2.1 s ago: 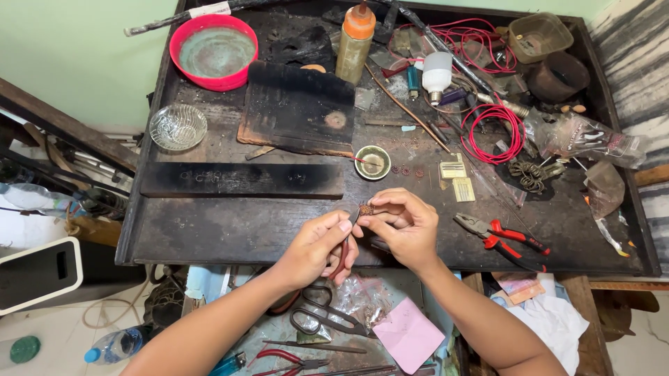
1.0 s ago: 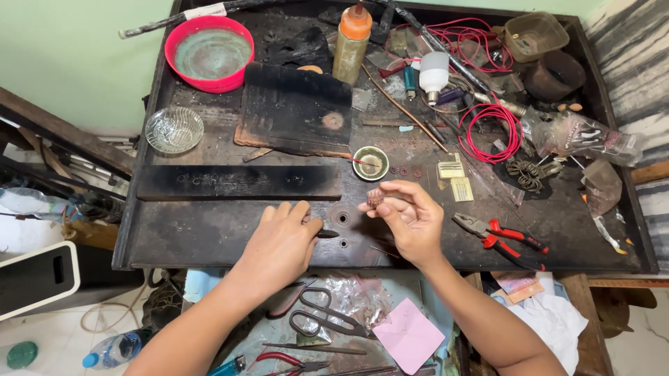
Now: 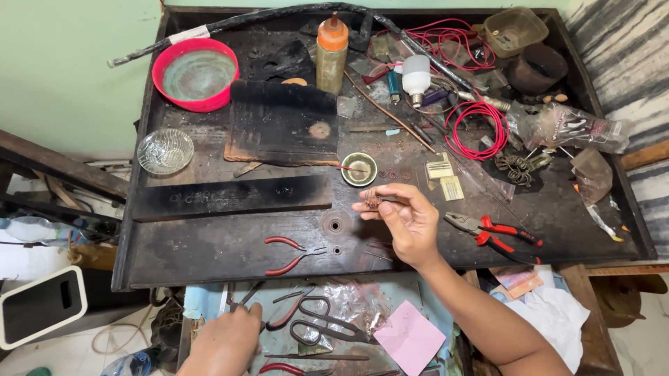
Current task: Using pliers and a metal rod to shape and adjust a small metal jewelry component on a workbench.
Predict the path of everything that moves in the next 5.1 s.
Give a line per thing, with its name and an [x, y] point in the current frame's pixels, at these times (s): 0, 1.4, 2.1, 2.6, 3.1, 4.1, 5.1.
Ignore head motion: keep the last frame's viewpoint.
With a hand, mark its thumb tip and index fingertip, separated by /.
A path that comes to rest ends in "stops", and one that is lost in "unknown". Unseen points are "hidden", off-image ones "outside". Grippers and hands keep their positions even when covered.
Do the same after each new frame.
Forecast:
dark metal scissors: [331, 326] [335, 319] [337, 330] [336, 340] [345, 296] [341, 257] [342, 260]
left hand: [249, 345]/[252, 327] [324, 343]/[324, 307] [298, 326]/[310, 325] [308, 341]/[309, 335] [305, 308]/[312, 310] [340, 287]/[335, 284] [341, 289]/[335, 294]
right hand: [381, 206]/[380, 193] [374, 210]/[377, 194] [375, 212]/[382, 190] [374, 215]/[379, 191] [378, 209]/[380, 193] [379, 211]/[382, 192] [373, 219]/[378, 202]

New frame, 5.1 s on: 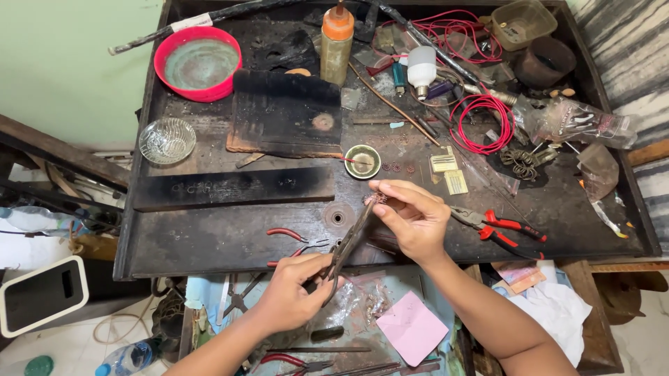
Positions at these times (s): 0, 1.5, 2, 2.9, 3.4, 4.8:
left hand: [342, 277]/[337, 282] [344, 274]/[349, 268] [344, 275]/[344, 275] [343, 273]/[338, 277] [345, 274]/[349, 266] [344, 275]/[349, 266]

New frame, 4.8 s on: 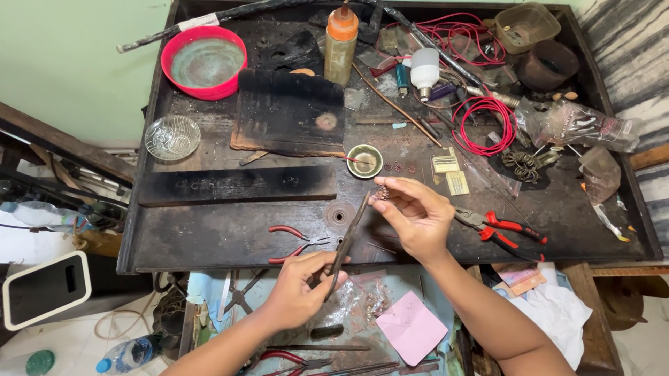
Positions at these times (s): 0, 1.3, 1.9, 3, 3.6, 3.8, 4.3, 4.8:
left hand: [345, 273]/[350, 265] [343, 272]/[349, 265] [344, 274]/[341, 276] [345, 275]/[350, 266] [345, 275]/[347, 271] stops

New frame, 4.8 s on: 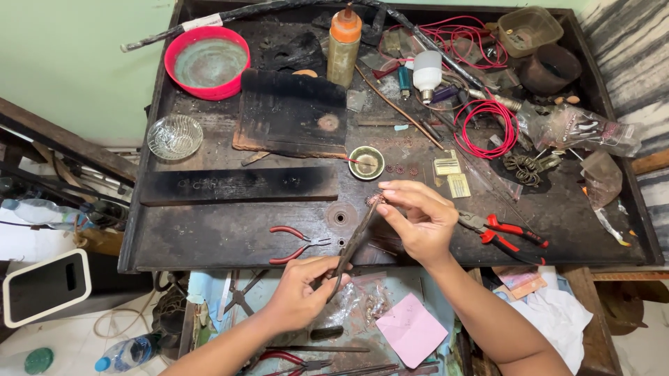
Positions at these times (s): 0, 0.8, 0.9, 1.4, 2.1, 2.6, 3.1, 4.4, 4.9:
right hand: [379, 203]/[387, 196] [378, 205]/[384, 196] [378, 205]/[384, 196] [380, 204]/[389, 191] [378, 205]/[385, 196] [377, 205]/[385, 196] [379, 206]/[391, 189] [382, 205]/[391, 194] [387, 204]/[402, 184]

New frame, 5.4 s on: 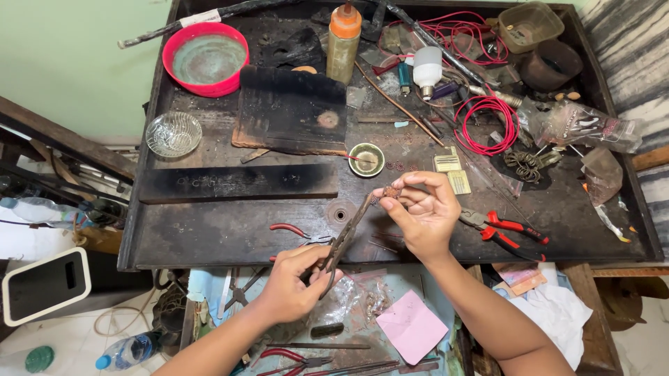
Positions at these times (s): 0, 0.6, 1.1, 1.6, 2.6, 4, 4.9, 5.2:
left hand: [340, 270]/[338, 264] [336, 269]/[333, 268] [336, 268]/[331, 272] [335, 267]/[324, 276] [338, 269]/[337, 269] [335, 265]/[336, 258] [334, 265]/[335, 255] [335, 268]/[335, 260]
right hand: [386, 201]/[409, 184] [383, 202]/[400, 188] [383, 201]/[389, 193] [383, 201]/[390, 194] [381, 202]/[388, 197] [389, 201]/[396, 188] [383, 203]/[393, 188] [381, 200]/[385, 187]

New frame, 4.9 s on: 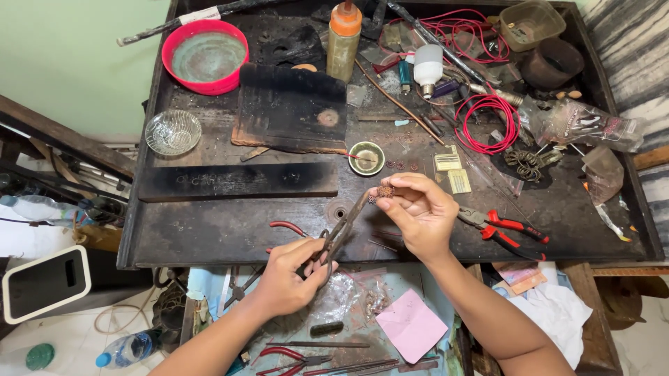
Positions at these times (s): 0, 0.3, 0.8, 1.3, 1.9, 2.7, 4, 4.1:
left hand: [334, 264]/[334, 254] [334, 267]/[335, 259] [334, 267]/[328, 269] [335, 266]/[339, 257] [338, 267]/[341, 261] [335, 265]/[324, 273] [333, 262]/[335, 251] [334, 262]/[335, 254]
right hand: [382, 202]/[393, 187] [381, 199]/[384, 186] [379, 201]/[384, 190] [379, 201]/[387, 190] [381, 202]/[388, 190] [379, 201]/[387, 191] [398, 189]/[408, 169] [402, 188]/[406, 167]

